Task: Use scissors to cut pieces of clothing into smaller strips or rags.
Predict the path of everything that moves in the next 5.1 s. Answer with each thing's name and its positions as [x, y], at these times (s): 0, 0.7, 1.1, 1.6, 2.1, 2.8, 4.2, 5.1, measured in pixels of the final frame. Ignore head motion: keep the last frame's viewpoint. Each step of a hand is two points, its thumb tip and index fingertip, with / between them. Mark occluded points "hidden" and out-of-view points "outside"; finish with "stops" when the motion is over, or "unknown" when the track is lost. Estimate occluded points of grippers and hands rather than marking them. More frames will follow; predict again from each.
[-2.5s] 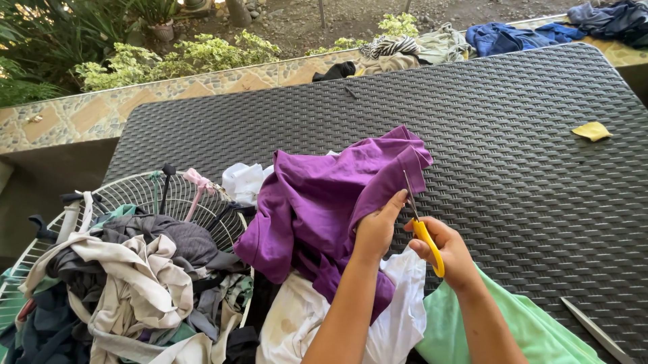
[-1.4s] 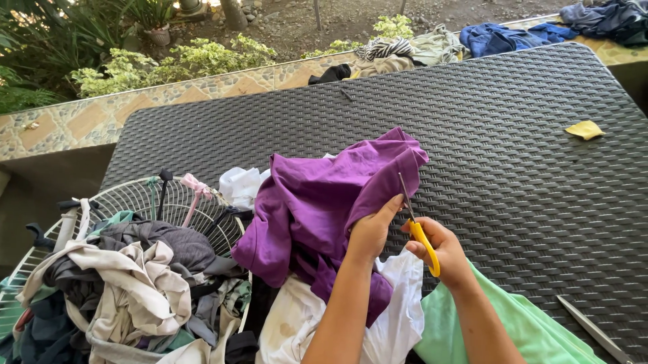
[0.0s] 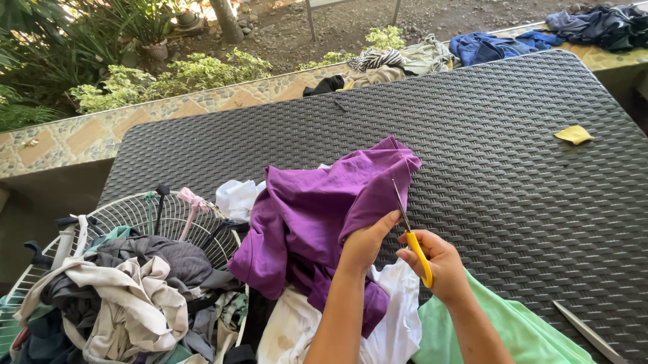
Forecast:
yellow-handled scissors: [410, 235] [416, 230] [418, 229] [406, 234] [409, 232] [412, 229] [417, 225] [421, 222]
left hand: [395, 213]/[395, 200] [403, 220]/[402, 204] [407, 221]/[408, 216] [379, 199]/[379, 188] [393, 205]/[397, 202] [401, 212]/[405, 215] [405, 221]/[409, 219] [409, 227]/[409, 223]
right hand: [400, 254]/[403, 242] [405, 248]/[419, 237] [406, 245]/[421, 237] [395, 251]/[411, 244] [397, 250]/[403, 236] [401, 244]/[404, 236] [408, 238]/[423, 234] [410, 233]/[425, 231]

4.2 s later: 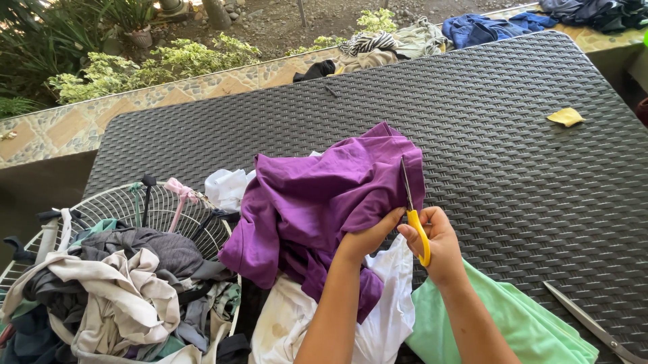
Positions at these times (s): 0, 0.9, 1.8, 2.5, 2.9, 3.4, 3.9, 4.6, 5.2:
purple shirt: [314, 202] [315, 203] [305, 207] [333, 208] [340, 201] [440, 192] [435, 206] [426, 189] [432, 186]
yellow-handled scissors: [412, 213] [417, 210] [449, 220] [481, 195] [456, 226] [515, 203] [478, 205] [491, 197] [413, 219]
left hand: [401, 210]/[404, 208] [404, 216]/[405, 212] [352, 183]/[354, 176] [406, 229]/[400, 227] [419, 220]/[408, 209] [410, 176]/[425, 152] [394, 245]/[399, 234] [267, 185]/[323, 173] [345, 227]/[353, 212]
right hand: [404, 227]/[419, 223] [405, 222]/[421, 219] [442, 245]/[432, 219] [456, 197]/[451, 194] [445, 256]/[435, 237] [479, 197]/[486, 181] [447, 208]/[472, 193] [463, 204]/[506, 182] [404, 239]/[411, 228]

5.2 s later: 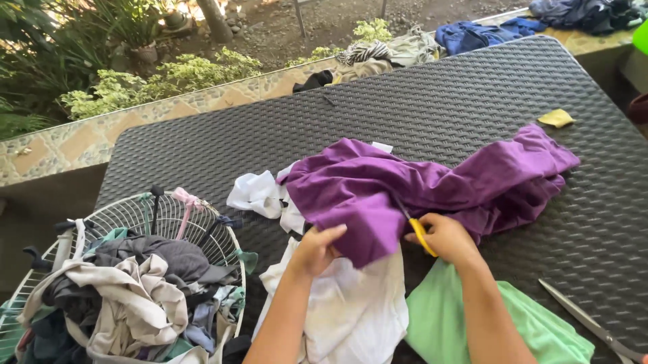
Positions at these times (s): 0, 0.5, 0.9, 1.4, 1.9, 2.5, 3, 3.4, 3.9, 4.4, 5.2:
purple shirt: [430, 189] [430, 189] [435, 190] [442, 182] [446, 177] [448, 177] [443, 183] stops
yellow-handled scissors: [413, 222] [420, 211] [414, 217] [457, 194] [419, 214] [414, 225] [399, 234] [402, 227] [405, 244] [407, 228] [406, 233]
left hand: [346, 231]/[354, 216] [359, 222]/[361, 209] [328, 214]/[332, 223] [389, 238]/[395, 245] [375, 239]/[366, 243] [364, 226]/[370, 220] [363, 212]/[380, 208] [393, 236]/[393, 227] [355, 203]/[354, 181] [369, 206]/[365, 178] [377, 214]/[373, 187]
right hand: [405, 242]/[412, 231] [412, 227]/[408, 218] [403, 226]/[413, 203] [442, 213]/[470, 184] [411, 233]/[420, 198] [405, 251]/[404, 227] [402, 256]/[398, 223] [409, 249]/[401, 229] [416, 262]/[405, 246] [416, 245]/[408, 230] [410, 257]/[407, 234]

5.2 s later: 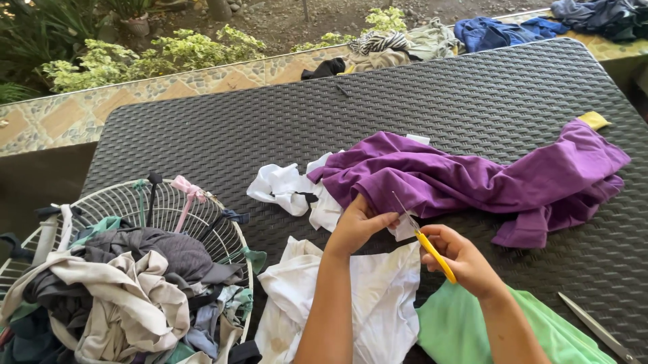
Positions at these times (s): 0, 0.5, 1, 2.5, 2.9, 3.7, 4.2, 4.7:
yellow-handled scissors: [419, 235] [413, 237] [411, 237] [408, 238] [408, 236] [405, 232] stops
left hand: [391, 214]/[388, 185] [388, 214]/[385, 183] [390, 220]/[389, 188] [386, 216]/[379, 178] [379, 209]/[376, 179] [384, 215]/[381, 180] [387, 216]/[382, 176] [389, 219]/[386, 182]
right hand: [424, 260]/[419, 235] [416, 259]/[409, 233] [412, 261]/[403, 235] [405, 260]/[400, 241] [404, 259]/[400, 238] [402, 253]/[396, 234] stops

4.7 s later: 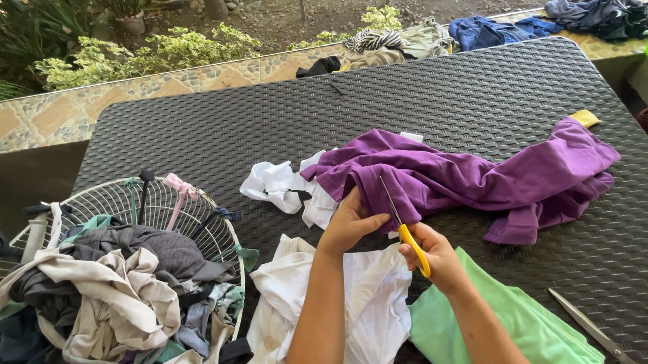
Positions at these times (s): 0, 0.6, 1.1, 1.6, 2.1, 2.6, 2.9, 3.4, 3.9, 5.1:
left hand: [386, 217]/[383, 180] [384, 208]/[379, 180] [389, 216]/[383, 183] [389, 219]/[382, 181] [378, 207]/[374, 184] [383, 210]/[377, 184] [387, 214]/[380, 183] [375, 206]/[370, 179] stops
right hand: [400, 246]/[394, 230] [396, 248]/[392, 231] [400, 246]/[411, 234] [398, 246]/[417, 239] [395, 251]/[408, 239] [398, 249]/[409, 240] [398, 247]/[407, 235] [393, 251]/[407, 239] stops

